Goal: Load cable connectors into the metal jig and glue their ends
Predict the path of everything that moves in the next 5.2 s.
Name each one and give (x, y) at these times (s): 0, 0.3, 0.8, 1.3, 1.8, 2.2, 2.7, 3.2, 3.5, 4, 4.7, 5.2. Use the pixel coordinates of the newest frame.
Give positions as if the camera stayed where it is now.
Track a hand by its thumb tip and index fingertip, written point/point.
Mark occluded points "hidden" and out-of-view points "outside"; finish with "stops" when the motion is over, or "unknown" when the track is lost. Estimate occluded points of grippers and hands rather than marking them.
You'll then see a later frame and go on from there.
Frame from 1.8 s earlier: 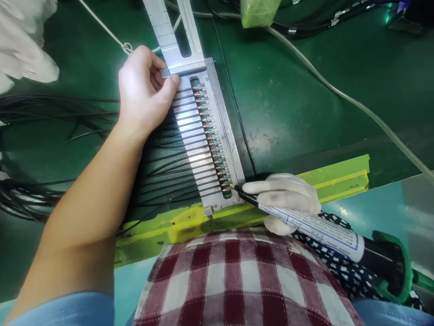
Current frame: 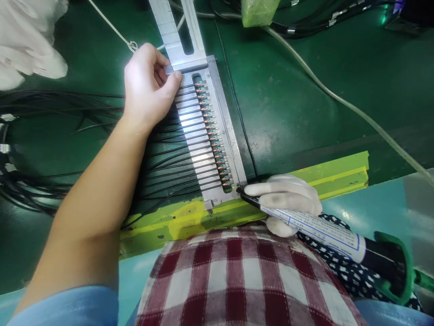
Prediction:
glue syringe with green cap: (328, 235) (326, 233) (326, 232) (326, 235) (328, 236) (363, 201) outside outside hidden (356, 64) outside outside
tan taped syringe sleeve: (258, 12) (258, 12) (258, 12) (258, 12) (258, 12) (258, 12) outside (216, 122) (215, 141) (211, 167) (261, 82) outside
hinged metal jig: (210, 136) (210, 136) (210, 135) (210, 136) (210, 138) (217, 150) (224, 167) (224, 167) (224, 167) (224, 167) (224, 167) (217, 157)
left hand: (189, 75)/(167, 69) (190, 77)/(167, 70) (185, 77)/(167, 69) (188, 74)/(166, 70) (180, 79)/(168, 69) (180, 77)/(170, 62) outside (168, 157)/(177, 124) (162, 172)/(175, 150) (178, 196)/(184, 166) (189, 171)/(187, 128) (169, 137)/(157, 112)
right hand: (264, 219)/(260, 206) (263, 216)/(258, 203) (261, 216)/(258, 203) (264, 219)/(259, 205) (263, 218)/(260, 206) (312, 196)/(299, 180) outside unknown

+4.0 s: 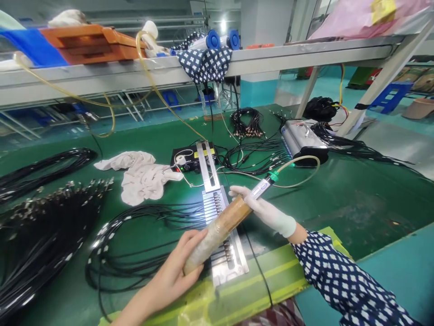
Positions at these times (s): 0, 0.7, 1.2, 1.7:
glue syringe with green cap: (258, 190) (229, 163) (223, 148) (223, 148)
tan taped syringe sleeve: (217, 234) (236, 196) (225, 169) (225, 169)
hinged metal jig: (227, 246) (227, 246) (221, 235) (215, 231)
left hand: (195, 264)/(204, 234) (206, 238)/(207, 216) (194, 226)/(192, 211) (193, 225)/(192, 212)
right hand: (248, 193)/(233, 188) (229, 196)/(230, 186) (201, 162)/(198, 158) (192, 132)/(195, 131)

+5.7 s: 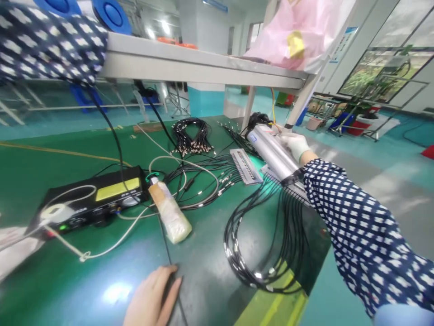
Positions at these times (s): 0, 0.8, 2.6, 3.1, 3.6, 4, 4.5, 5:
tan taped syringe sleeve: (170, 212) (170, 212) (162, 202) (179, 202) stops
hinged metal jig: (245, 166) (245, 166) hidden hidden outside outside outside (172, 314)
looped bundle of black cables: (193, 181) (193, 181) hidden (188, 311) hidden outside outside outside
silver UV curing lamp: (273, 152) (292, 174) (286, 172) stops
left hand: (180, 283)/(178, 272) (182, 284)/(176, 273) (168, 219)/(161, 202) outside unknown
right hand: (277, 135)/(279, 134) (296, 159)/(296, 158) unknown

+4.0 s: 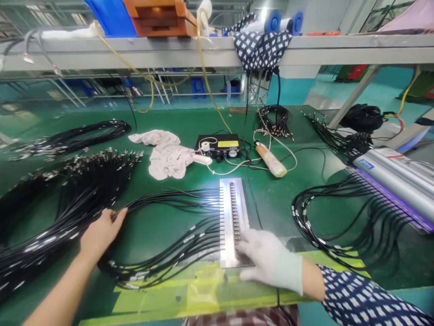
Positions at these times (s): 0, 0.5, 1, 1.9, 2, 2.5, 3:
hinged metal jig: (235, 221) (234, 221) (241, 232) (234, 223) stops
looped bundle of black cables: (159, 237) (163, 242) (176, 228) (165, 229) (163, 233) (150, 245) (148, 247)
left hand: (129, 211)/(118, 220) (125, 218)/(114, 225) (159, 214)/(151, 200) (200, 186)/(193, 194) (197, 195)/(187, 202) (186, 255)/(184, 233) (188, 261)/(181, 263)
right hand: (237, 271)/(245, 254) (229, 122)/(229, 123) (224, 133)/(228, 132) (240, 187)/(237, 179) stops

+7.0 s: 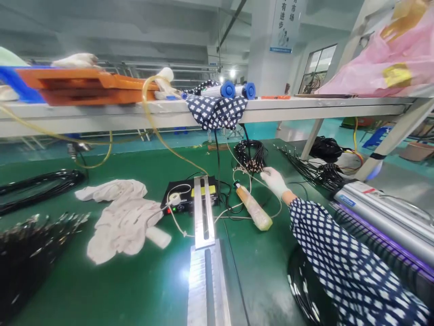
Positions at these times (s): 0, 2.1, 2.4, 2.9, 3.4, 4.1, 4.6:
right hand: (260, 171)/(262, 169) outside outside outside outside outside outside

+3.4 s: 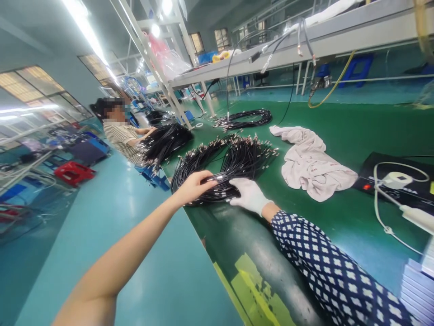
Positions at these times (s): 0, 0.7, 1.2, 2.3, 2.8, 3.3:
looped bundle of black cables: (220, 188) (225, 186) (233, 188) (254, 260) (258, 324) outside
left hand: (218, 183)/(215, 183) (222, 187)/(219, 189) (234, 199)/(229, 197) (238, 290)/(241, 264) (245, 194)/(250, 185) outside
right hand: (230, 201)/(228, 183) (236, 194)/(234, 193) (242, 191)/(238, 188) (273, 160)/(268, 160) (289, 213)/(286, 223) (350, 246)/(346, 263)

